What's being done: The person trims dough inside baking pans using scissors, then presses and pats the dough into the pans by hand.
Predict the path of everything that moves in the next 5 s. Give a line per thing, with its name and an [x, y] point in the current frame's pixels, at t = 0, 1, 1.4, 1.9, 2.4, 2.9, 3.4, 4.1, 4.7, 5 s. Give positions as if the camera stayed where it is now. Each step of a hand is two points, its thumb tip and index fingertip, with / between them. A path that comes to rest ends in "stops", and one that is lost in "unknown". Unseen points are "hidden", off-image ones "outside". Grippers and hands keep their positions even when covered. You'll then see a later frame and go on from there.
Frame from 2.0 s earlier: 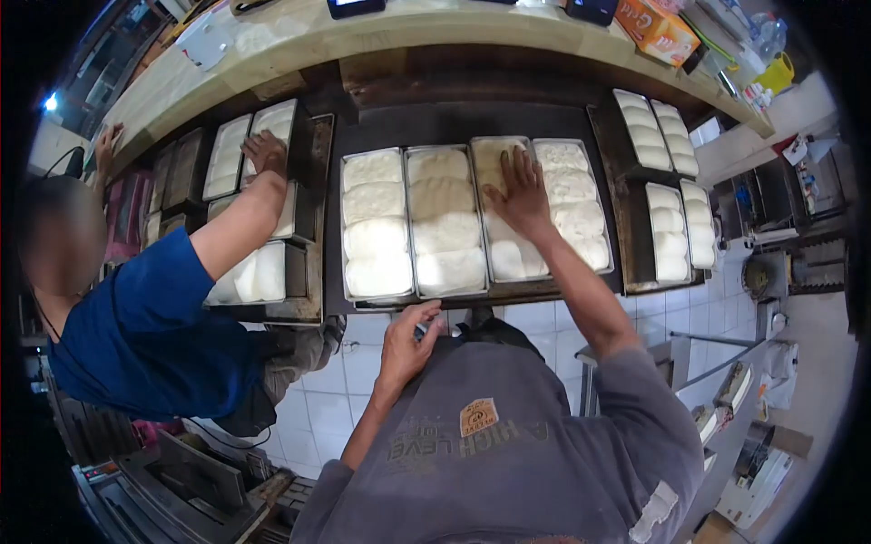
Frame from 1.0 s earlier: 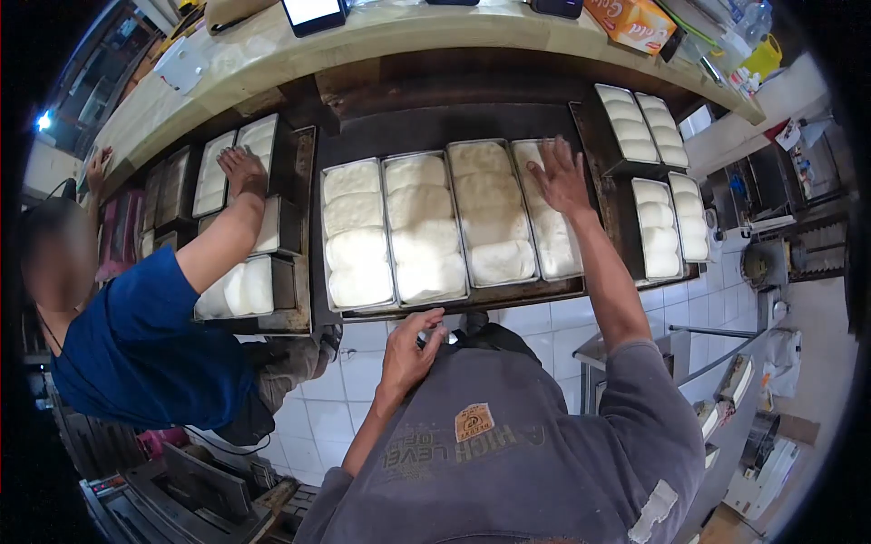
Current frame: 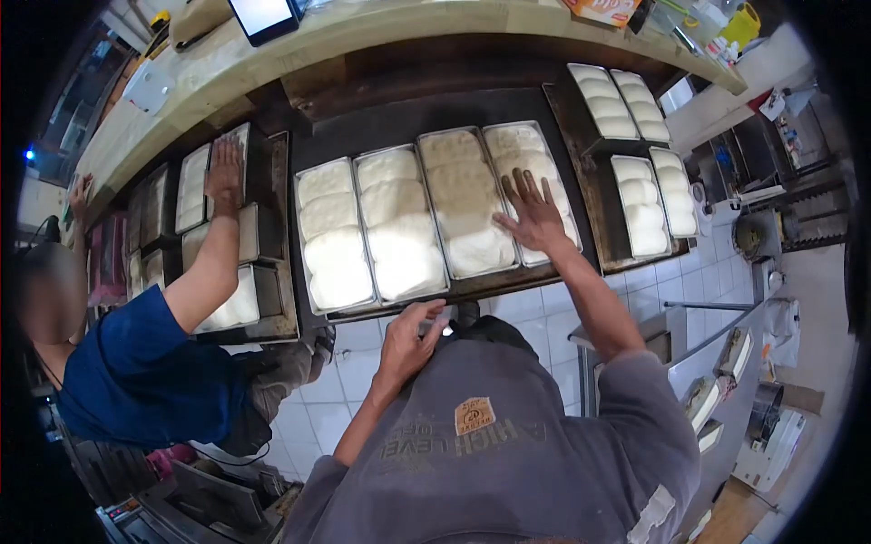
right hand: [500, 215]/[508, 178] [530, 201]/[547, 167] [513, 210]/[536, 173] [516, 212]/[528, 178] [389, 266]/[393, 220] [357, 228]/[368, 180] [293, 206]/[308, 165] [287, 263]/[288, 224] [310, 240]/[322, 202] [310, 272]/[318, 234]

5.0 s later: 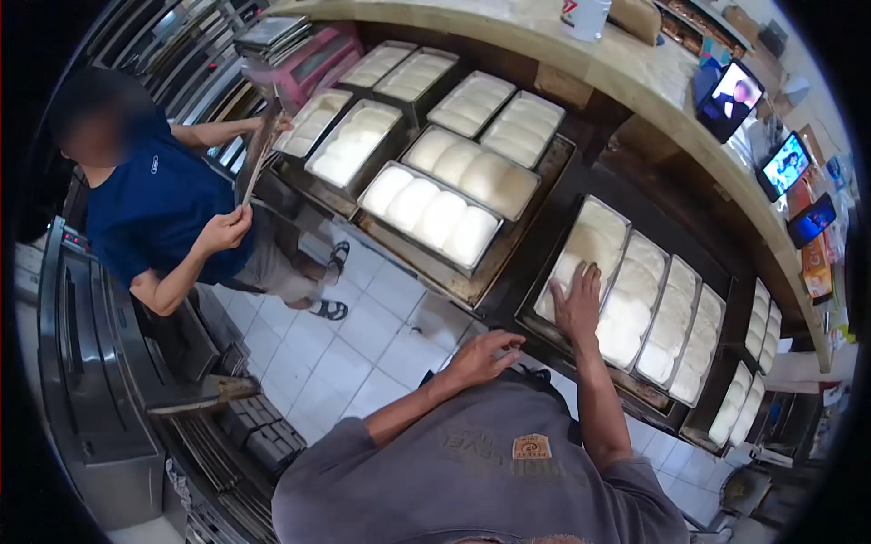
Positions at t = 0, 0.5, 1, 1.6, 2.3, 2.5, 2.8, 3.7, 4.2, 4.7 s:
left hand: [513, 356]/[520, 339] [546, 355]/[554, 339] [560, 363]/[566, 347] [558, 363]/[564, 347] [542, 356]/[549, 340] [538, 356]/[546, 340] [526, 354]/[532, 338] [526, 352]/[533, 336] [572, 335]/[582, 314] [612, 313]/[610, 269]
right hand: [559, 278]/[588, 259] [603, 269]/[629, 250] [620, 265]/[645, 254] [595, 270]/[620, 251] [591, 276]/[614, 264] [583, 252]/[605, 233] [560, 245]/[581, 224] [538, 278]/[572, 249] [602, 319]/[635, 295] [623, 282]/[650, 269]

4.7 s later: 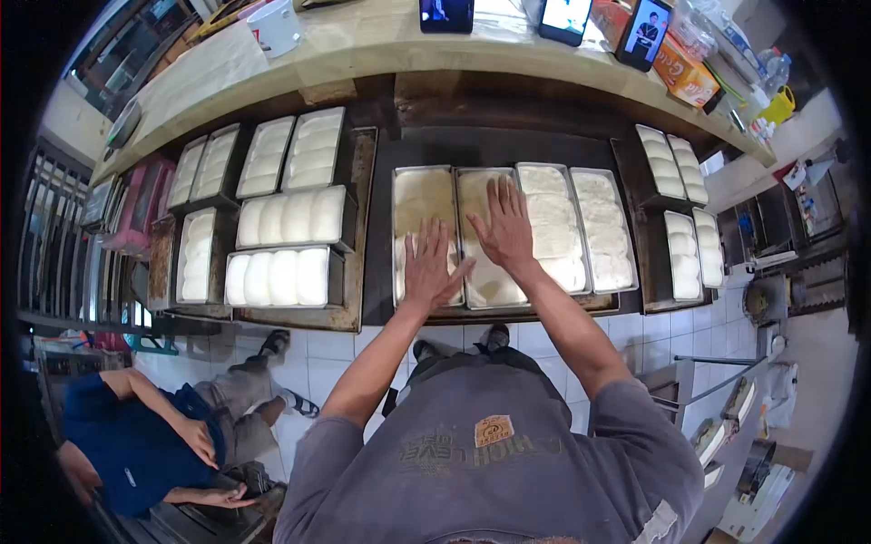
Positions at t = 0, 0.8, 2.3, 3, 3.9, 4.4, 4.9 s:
right hand: [466, 228]/[491, 196] [461, 203]/[481, 176] [456, 223]/[469, 190] [524, 198]/[539, 169] [526, 247]/[540, 214] [570, 235]/[587, 201] [593, 233]/[611, 204]

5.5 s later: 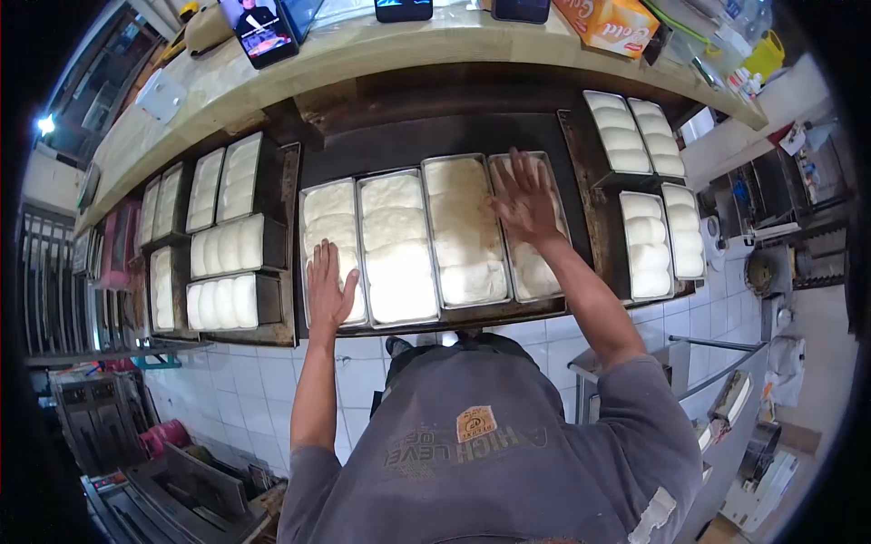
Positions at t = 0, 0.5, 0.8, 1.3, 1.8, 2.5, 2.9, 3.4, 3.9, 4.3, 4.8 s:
left hand: [357, 272]/[336, 244] [348, 254]/[319, 222] [363, 217]/[341, 188] [374, 245]/[355, 209] [373, 284]/[344, 248] [354, 267]/[319, 234] [350, 226]/[314, 202] [354, 223]/[322, 203] [368, 268]/[338, 233] [374, 277]/[340, 239] [376, 343]/[358, 289]
right hand: [500, 208]/[512, 174] [507, 190]/[518, 158] [495, 214]/[511, 183] [411, 257]/[427, 220] [375, 283]/[387, 247] [369, 245]/[389, 207] [364, 204]/[392, 173] [361, 220]/[374, 189] [368, 265]/[374, 229] [370, 276]/[374, 241] [374, 291]/[381, 254]

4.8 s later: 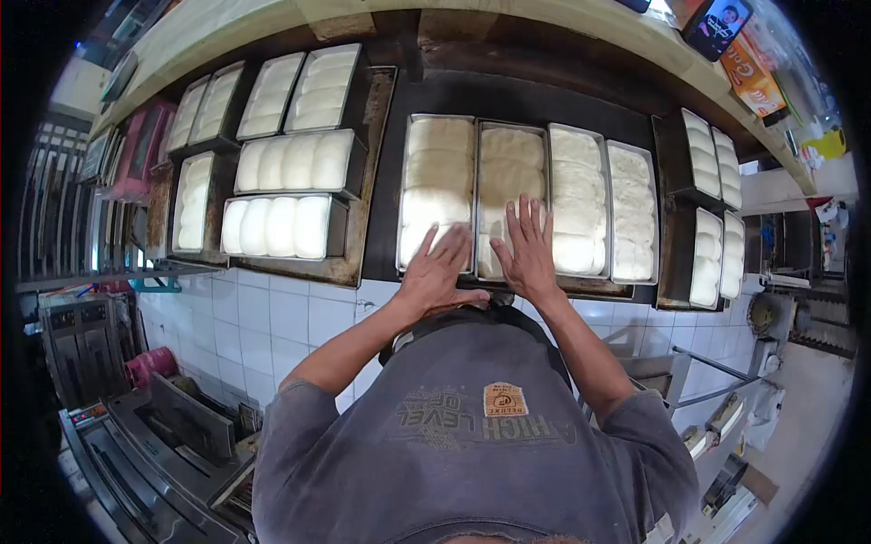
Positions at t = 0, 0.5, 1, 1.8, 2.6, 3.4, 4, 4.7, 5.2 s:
left hand: [485, 297]/[472, 236] [482, 306]/[470, 244] [471, 273]/[430, 228] [463, 268]/[425, 226] [467, 276]/[429, 226] [559, 292]/[545, 236] [575, 291]/[555, 224] [599, 283]/[579, 227] [588, 289]/[562, 238]
right hand: [494, 241]/[511, 205] [475, 273]/[495, 227] [491, 177]/[519, 166] [490, 183]/[523, 161] [511, 175]/[534, 153] [569, 160]/[598, 142] [585, 163]/[608, 136] [618, 208]/[638, 182] [626, 178]/[640, 164]

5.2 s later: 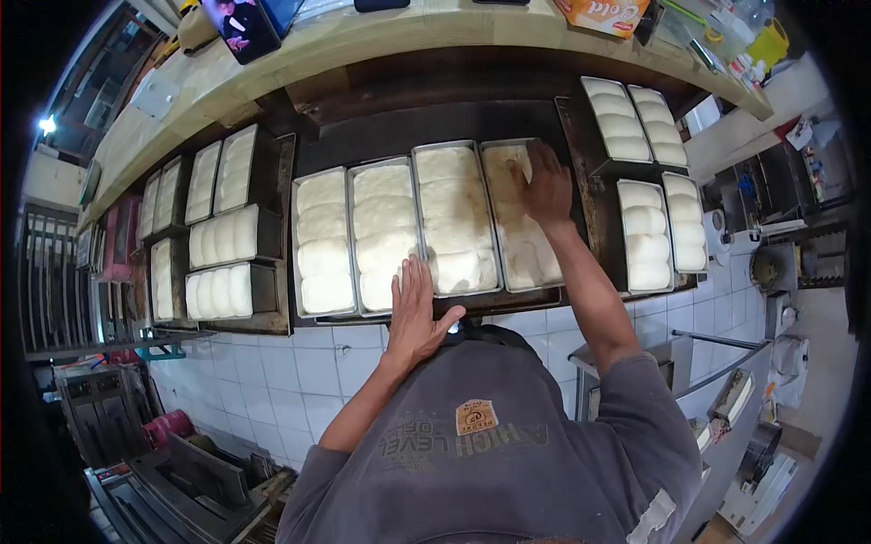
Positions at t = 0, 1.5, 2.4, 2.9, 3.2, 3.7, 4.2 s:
right hand: [504, 177]/[525, 156] [505, 231]/[526, 190] [501, 187]/[517, 156] [512, 221]/[527, 178] [565, 261]/[585, 223] [561, 306]/[567, 282] [588, 366]/[596, 341]

